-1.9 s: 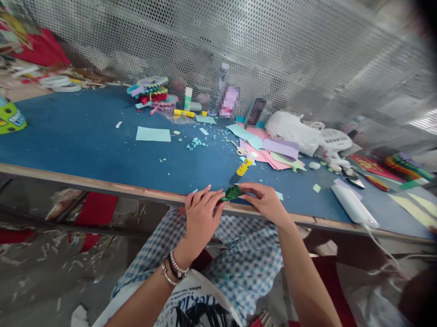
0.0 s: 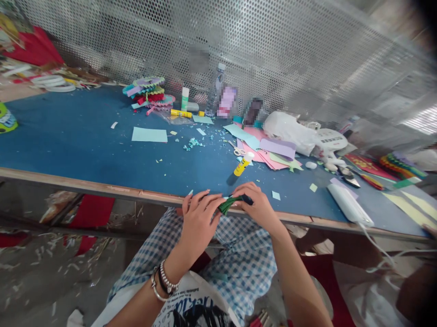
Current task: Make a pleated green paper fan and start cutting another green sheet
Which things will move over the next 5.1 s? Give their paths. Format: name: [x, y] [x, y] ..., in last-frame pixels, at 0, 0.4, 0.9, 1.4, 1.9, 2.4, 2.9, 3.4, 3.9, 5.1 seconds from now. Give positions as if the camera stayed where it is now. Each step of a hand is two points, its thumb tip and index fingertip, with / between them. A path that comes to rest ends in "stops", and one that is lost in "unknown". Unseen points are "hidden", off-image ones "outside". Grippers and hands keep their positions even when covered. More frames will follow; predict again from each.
pleated green paper fan: [229, 203] [227, 215] [229, 223] [228, 230] [228, 239] [223, 235] [222, 236] [219, 236] [215, 231] [196, 194]
left hand: [220, 212]/[225, 199] [228, 225]/[227, 203] [223, 225]/[226, 215] [222, 233]/[226, 223] [218, 247]/[224, 234] [211, 239]/[219, 230] [212, 234]/[215, 239] [207, 236]/[211, 243] [206, 231]/[206, 225] [188, 190]/[183, 183]
right hand: [235, 200]/[233, 199] [235, 214]/[233, 208] [237, 238]/[235, 214] [242, 248]/[236, 219] [241, 247]/[240, 247] [233, 242]/[234, 244] [228, 240]/[233, 248] [224, 245]/[231, 250] [218, 246]/[221, 241] [217, 211]/[217, 199]

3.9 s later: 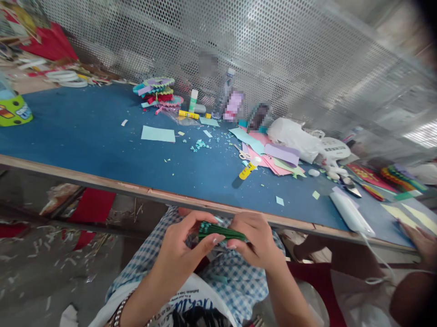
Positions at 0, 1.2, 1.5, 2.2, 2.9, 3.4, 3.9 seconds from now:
pleated green paper fan: [222, 232] [204, 195] [202, 206] [211, 240] [170, 148] [159, 147] [159, 147]
left hand: [216, 232]/[215, 225] [201, 190]/[193, 183] [187, 189]/[188, 186] [201, 210]/[205, 203] [149, 140]/[142, 141] [140, 139]/[133, 132] [140, 141]/[134, 133]
right hand: [230, 246]/[230, 242] [226, 212]/[226, 200] [236, 210]/[231, 208] [242, 209]/[235, 211] [291, 169]/[297, 163] [276, 158]/[282, 151] [281, 151]/[284, 152]

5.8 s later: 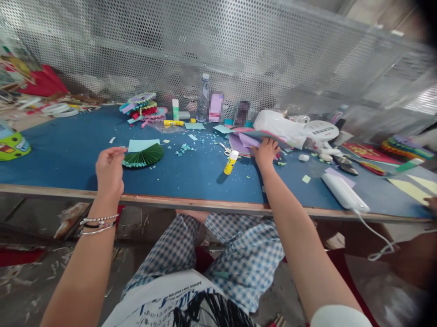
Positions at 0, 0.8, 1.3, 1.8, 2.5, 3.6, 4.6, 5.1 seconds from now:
stack of pastel colored paper sheets: [254, 139] [254, 139] [253, 141] [253, 138] [253, 140] [250, 138] [253, 131] [255, 127]
left hand: [125, 155]/[121, 149] [125, 155]/[125, 151] [125, 157]/[127, 152] [125, 157]/[127, 153] [126, 157]/[128, 153] [128, 157]/[132, 154] stops
right hand: [253, 146]/[262, 139] [237, 151]/[243, 143] [251, 147]/[248, 146] [242, 146]/[241, 140] [238, 155]/[240, 142] [253, 147]/[246, 138] [249, 147]/[249, 134] [251, 145]/[247, 138]

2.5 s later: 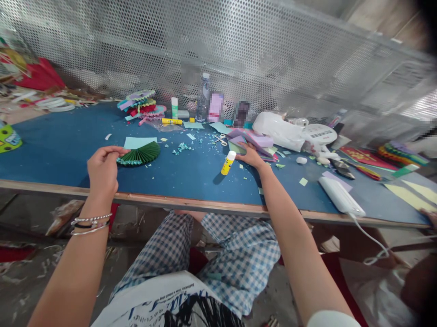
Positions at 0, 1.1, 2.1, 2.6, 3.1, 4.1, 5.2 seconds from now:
stack of pastel colored paper sheets: [251, 141] [249, 138] [251, 132] [254, 128] [252, 128] [253, 135] [254, 134]
left hand: [120, 154]/[122, 150] [123, 155]/[127, 152] [125, 156]/[130, 152] [125, 155]/[129, 152] [125, 155]/[130, 152] [236, 148]/[237, 148] [240, 142]/[235, 143]
right hand: [235, 156]/[238, 143] [251, 148]/[245, 139] [247, 148]/[247, 135] [249, 146]/[245, 139] [248, 151]/[249, 140] [254, 144]/[251, 143] [255, 142]/[254, 144]

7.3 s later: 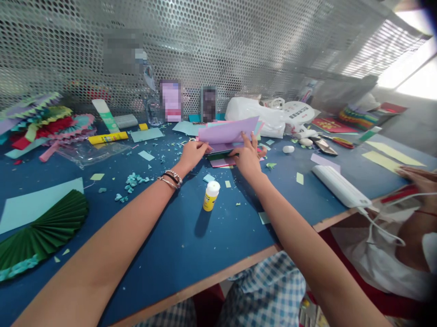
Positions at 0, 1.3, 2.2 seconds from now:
stack of pastel colored paper sheets: [228, 134] [228, 134] [224, 142]
left hand: [208, 144]/[212, 151] [222, 148]/[214, 164] [213, 153]/[214, 158]
right hand: [237, 156]/[231, 156] [238, 147]/[233, 149] [231, 154]/[223, 141]

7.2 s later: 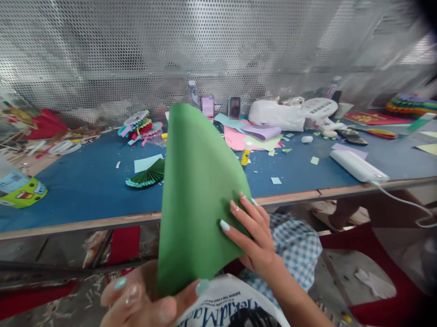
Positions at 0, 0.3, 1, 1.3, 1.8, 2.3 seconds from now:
large green paper sheet: [199, 195] [204, 197] [198, 188] [194, 181] stops
left hand: [176, 274]/[208, 292] [173, 234]/[188, 226] [167, 220]/[173, 202] [167, 212]/[172, 197] [165, 204]/[170, 198] [235, 228]/[242, 212]
right hand: [239, 237]/[223, 224] [263, 221]/[239, 209] [249, 201]/[240, 202] [242, 195]/[238, 195] [239, 189]/[247, 193] [238, 190]/[247, 191]

